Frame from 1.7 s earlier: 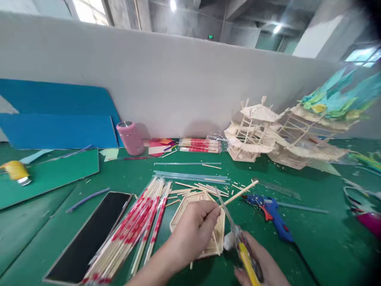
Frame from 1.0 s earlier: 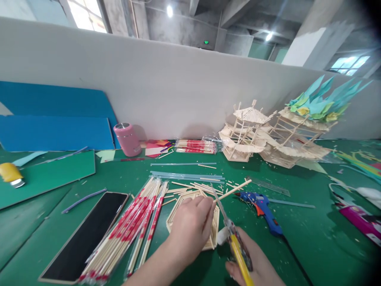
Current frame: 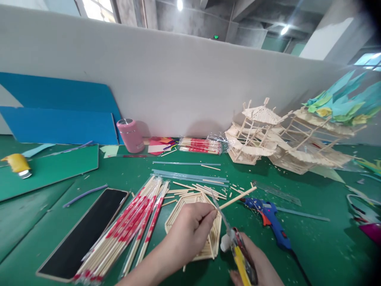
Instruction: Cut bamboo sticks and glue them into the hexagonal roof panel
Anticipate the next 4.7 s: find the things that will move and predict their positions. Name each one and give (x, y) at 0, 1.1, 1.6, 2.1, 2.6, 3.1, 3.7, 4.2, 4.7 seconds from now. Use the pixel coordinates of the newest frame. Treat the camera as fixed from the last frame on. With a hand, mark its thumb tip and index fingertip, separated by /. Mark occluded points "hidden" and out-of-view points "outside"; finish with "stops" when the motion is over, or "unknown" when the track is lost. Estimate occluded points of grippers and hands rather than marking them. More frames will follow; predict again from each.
yellow and red handled scissors: hidden (233, 243) (237, 246) (239, 251) (237, 247) (239, 249) (239, 253) (258, 255) (265, 262)
bamboo stick: (226, 204) (227, 203) (227, 202) (228, 204) (227, 206) (228, 206) (227, 212) (207, 185) (230, 218)
left hand: (216, 211)/(210, 231) (214, 211)/(214, 227) (211, 216)/(216, 216) (213, 216)/(217, 225) (219, 213)/(218, 232) (218, 215)/(217, 232) (220, 218)/(218, 234) (205, 197)/(205, 211) (218, 222)/(217, 238)

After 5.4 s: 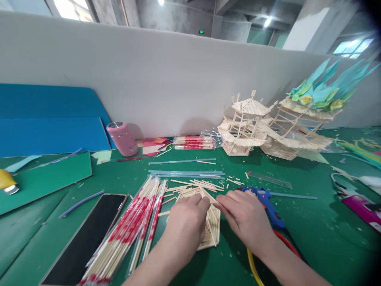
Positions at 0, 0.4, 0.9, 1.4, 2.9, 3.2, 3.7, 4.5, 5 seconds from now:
bamboo stick: (213, 203) (212, 203) (212, 203) (211, 203) (222, 224) (212, 203) (209, 198) (200, 191) (191, 181)
short bamboo stick piece: hidden hidden hidden hidden hidden (223, 210) (221, 200) (223, 205) (212, 205)
left hand: (202, 210)/(206, 216) (200, 209)/(205, 215) (200, 210)/(204, 218) (200, 210)/(204, 216) (222, 221)/(225, 242) (212, 201)/(214, 215) (214, 200)/(216, 205) (208, 191)/(212, 196) (198, 182)/(202, 182)
right hand: (218, 203)/(218, 207) (215, 204)/(218, 210) (215, 205)/(216, 210) (214, 205)/(217, 212) (227, 228)/(230, 253) (226, 210)/(228, 234) (223, 202)/(222, 216) (221, 195)/(215, 199) (208, 199)/(206, 202)

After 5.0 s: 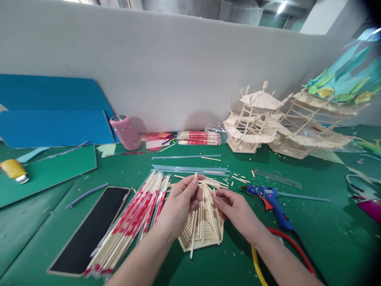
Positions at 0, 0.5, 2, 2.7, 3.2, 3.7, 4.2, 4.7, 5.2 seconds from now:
yellow and red handled scissors: (268, 250) (268, 250) hidden (254, 237) (253, 238) (253, 238) (254, 237) (262, 241) (270, 246)
bamboo stick: (195, 178) (197, 178) (224, 199) (223, 203) (224, 203) (225, 204) (228, 208) (197, 196) hidden
short bamboo stick piece: (217, 203) (213, 173) hidden hidden hidden hidden hidden hidden hidden
left hand: (202, 179)/(206, 179) (202, 181)/(203, 185) (226, 202)/(232, 206) (226, 207)/(237, 218) (226, 206)/(236, 218) (227, 206)/(235, 219) (230, 212)/(237, 225) (197, 183)/(201, 193) (200, 199)/(201, 197)
right hand: (213, 197)/(210, 200) (214, 176)/(210, 174) unknown

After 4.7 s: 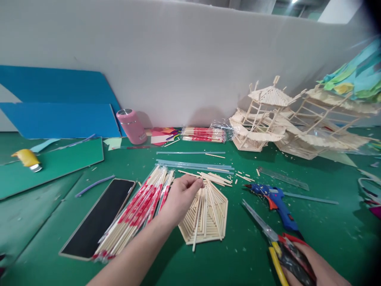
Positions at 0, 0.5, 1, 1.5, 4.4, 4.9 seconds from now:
yellow and red handled scissors: (263, 238) (273, 243) stops
clear and red chopstick wrapper: (165, 195) (165, 195) (165, 195) (165, 195) (194, 174) hidden
left hand: (201, 178)/(204, 189) (203, 194)/(204, 193) outside (248, 280)/outside (187, 188)/(187, 202) unknown

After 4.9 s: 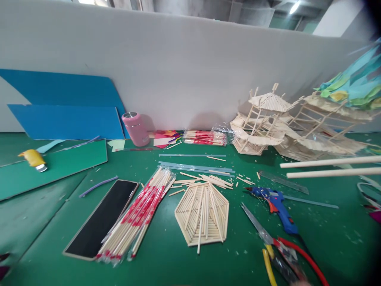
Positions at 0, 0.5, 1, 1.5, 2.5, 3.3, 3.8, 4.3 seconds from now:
long bamboo chopstick: hidden (277, 209) (214, 191) (183, 167) (183, 178) (182, 183) (186, 179) (201, 188)
long bamboo chopstick: hidden (282, 212) (244, 207) (223, 184) hidden hidden hidden (176, 186)
short bamboo stick: hidden hidden hidden hidden hidden hidden (198, 196) (196, 212)

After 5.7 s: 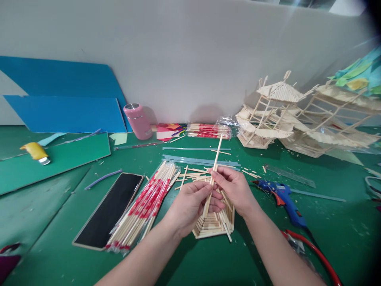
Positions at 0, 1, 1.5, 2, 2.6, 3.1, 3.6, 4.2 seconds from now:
yellow and red handled scissors: (290, 240) (290, 240) (290, 240) (290, 240) (290, 240) hidden hidden (257, 221)
long bamboo chopstick: (213, 175) (213, 174) (222, 171) (219, 175) (217, 180) (207, 173) (216, 184) (224, 193)
short bamboo stick: (207, 203) (206, 203) (215, 188) (210, 208) (208, 210) (204, 202) (205, 214) (208, 217)
left hand: (216, 186)/(220, 193) (217, 187)/(219, 191) (221, 189)/(225, 200) (223, 190)/(230, 197) (222, 189)/(227, 196) (213, 180)/(216, 183) (221, 189)/(224, 196) (229, 200)/(231, 212)
right hand: (212, 173)/(208, 175) (214, 172)/(212, 178) (220, 173)/(220, 182) (217, 182)/(217, 185) (237, 186)/(232, 179) unknown

